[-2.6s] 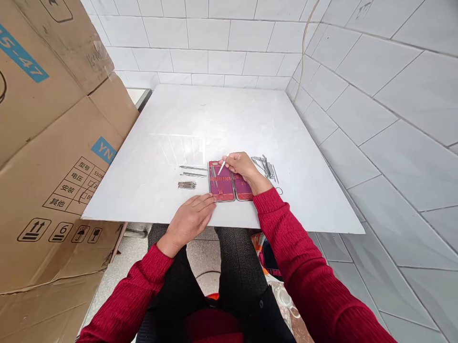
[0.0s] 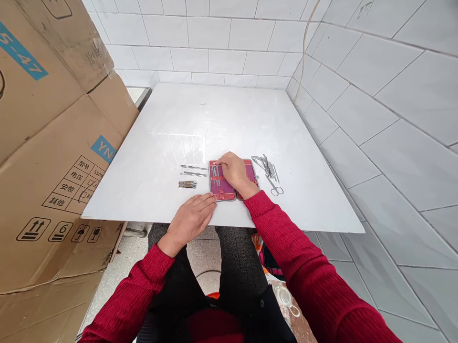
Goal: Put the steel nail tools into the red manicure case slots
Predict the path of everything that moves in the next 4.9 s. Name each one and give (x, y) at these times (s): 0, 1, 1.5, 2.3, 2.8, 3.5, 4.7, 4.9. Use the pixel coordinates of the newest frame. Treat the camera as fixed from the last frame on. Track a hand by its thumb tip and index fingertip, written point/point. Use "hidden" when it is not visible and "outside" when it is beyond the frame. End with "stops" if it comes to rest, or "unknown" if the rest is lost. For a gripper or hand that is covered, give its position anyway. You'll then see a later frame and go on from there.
thin steel pick: (193, 173) (193, 173) (192, 173) (219, 163) (219, 165) (218, 170) (218, 174) (218, 174)
right hand: (224, 163)/(214, 166) (196, 175)/(198, 180) (197, 176)/(198, 178) (222, 167)/(217, 150) (222, 166)/(217, 156) (222, 166)/(216, 162) (221, 165)/(217, 168) (208, 173)/(206, 175)

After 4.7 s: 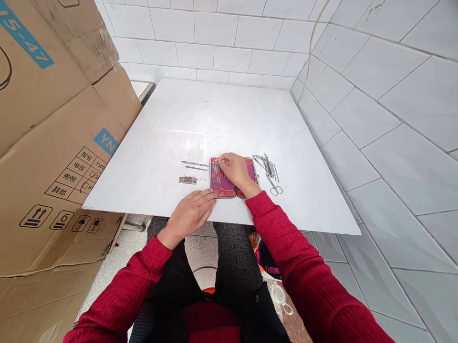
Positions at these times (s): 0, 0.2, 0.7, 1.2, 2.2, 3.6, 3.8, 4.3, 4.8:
slim steel nail pick: (197, 168) (197, 168) (193, 168) (221, 159) (222, 163) (216, 171) hidden hidden hidden
right hand: (222, 162)/(218, 165) (209, 169)/(207, 171) (201, 178)/(201, 179) (222, 165)/(218, 149) (225, 164)/(219, 153) (220, 165)/(216, 169) (206, 170)/(205, 172) (200, 169)/(198, 173) (203, 166)/(201, 169)

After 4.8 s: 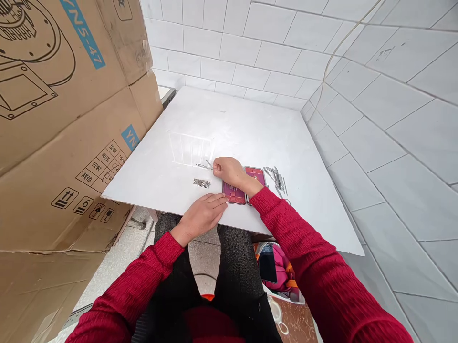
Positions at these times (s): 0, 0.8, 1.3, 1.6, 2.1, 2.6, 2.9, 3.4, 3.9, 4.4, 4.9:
flat steel nail file: (210, 165) (239, 170) (238, 169) (236, 170) (234, 177) stops
steel cuticle pusher: (210, 168) (210, 168) (210, 168) (210, 168) (210, 168) (210, 168) (210, 168) (206, 168) (206, 167) (234, 168) (242, 167)
right hand: (218, 170)/(215, 173) (239, 169)/(238, 159) (238, 167)/(238, 158) (240, 165)/(236, 161) (245, 167)/(234, 167) (243, 170)/(233, 170) (237, 168)/(231, 168) (214, 167)/(213, 171) (215, 170)/(212, 173) (235, 172)/(232, 156) (244, 165)/(244, 158)

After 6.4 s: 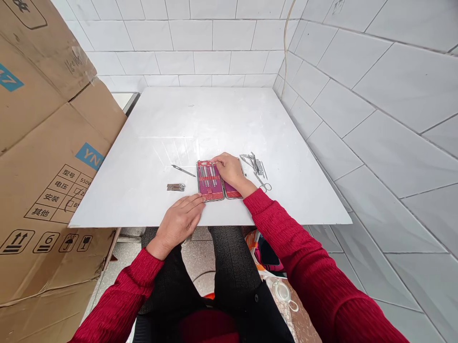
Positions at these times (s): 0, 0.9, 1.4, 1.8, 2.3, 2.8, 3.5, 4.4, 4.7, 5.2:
pointed steel cuticle knife: (184, 171) (184, 171) (181, 172) (182, 173) (188, 177) (180, 175) (215, 162) (215, 164) (215, 163) (216, 167)
right hand: (218, 162)/(210, 164) (189, 172)/(190, 174) (186, 177)/(185, 176) (186, 176)/(186, 173) (181, 173)/(185, 172) (182, 176)/(181, 174) (212, 163)/(210, 150) (214, 164)/(209, 153) (215, 161)/(210, 153) (219, 155)/(212, 156)

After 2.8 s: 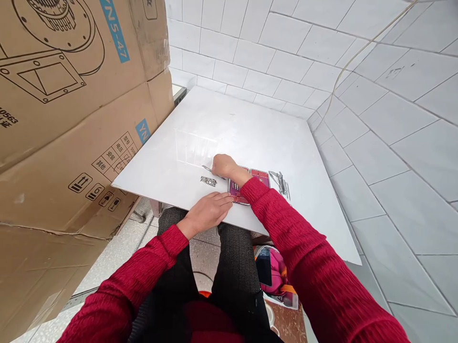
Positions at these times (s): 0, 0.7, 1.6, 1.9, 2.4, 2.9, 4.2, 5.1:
pointed steel cuticle knife: (209, 170) (247, 168) (246, 169) (246, 169) (247, 172) (248, 177) stops
right hand: (216, 171)/(214, 169) (248, 168)/(247, 156) (247, 169)/(245, 158) (249, 167)/(245, 158) (254, 162)/(246, 162) (255, 166)/(246, 167) (214, 179)/(214, 183) (215, 182)/(214, 180)

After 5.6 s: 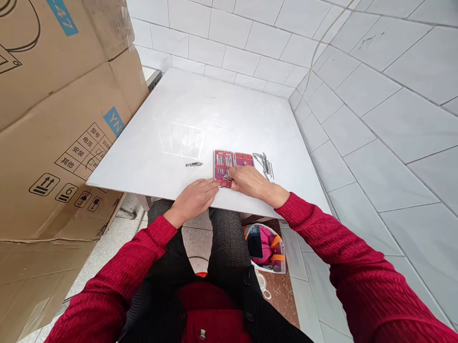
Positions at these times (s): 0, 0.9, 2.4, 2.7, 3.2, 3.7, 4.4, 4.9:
steel nail clipper: (194, 164) (194, 164) (194, 168) (196, 167) (222, 169) (227, 177) (223, 178) (220, 175)
right hand: (235, 181)/(233, 178) (230, 184)/(228, 184) (198, 167)/(197, 167) (200, 169)/(198, 166) (227, 171)/(225, 169) (235, 179)/(231, 178) (224, 178)/(219, 180) (222, 176)/(220, 179)

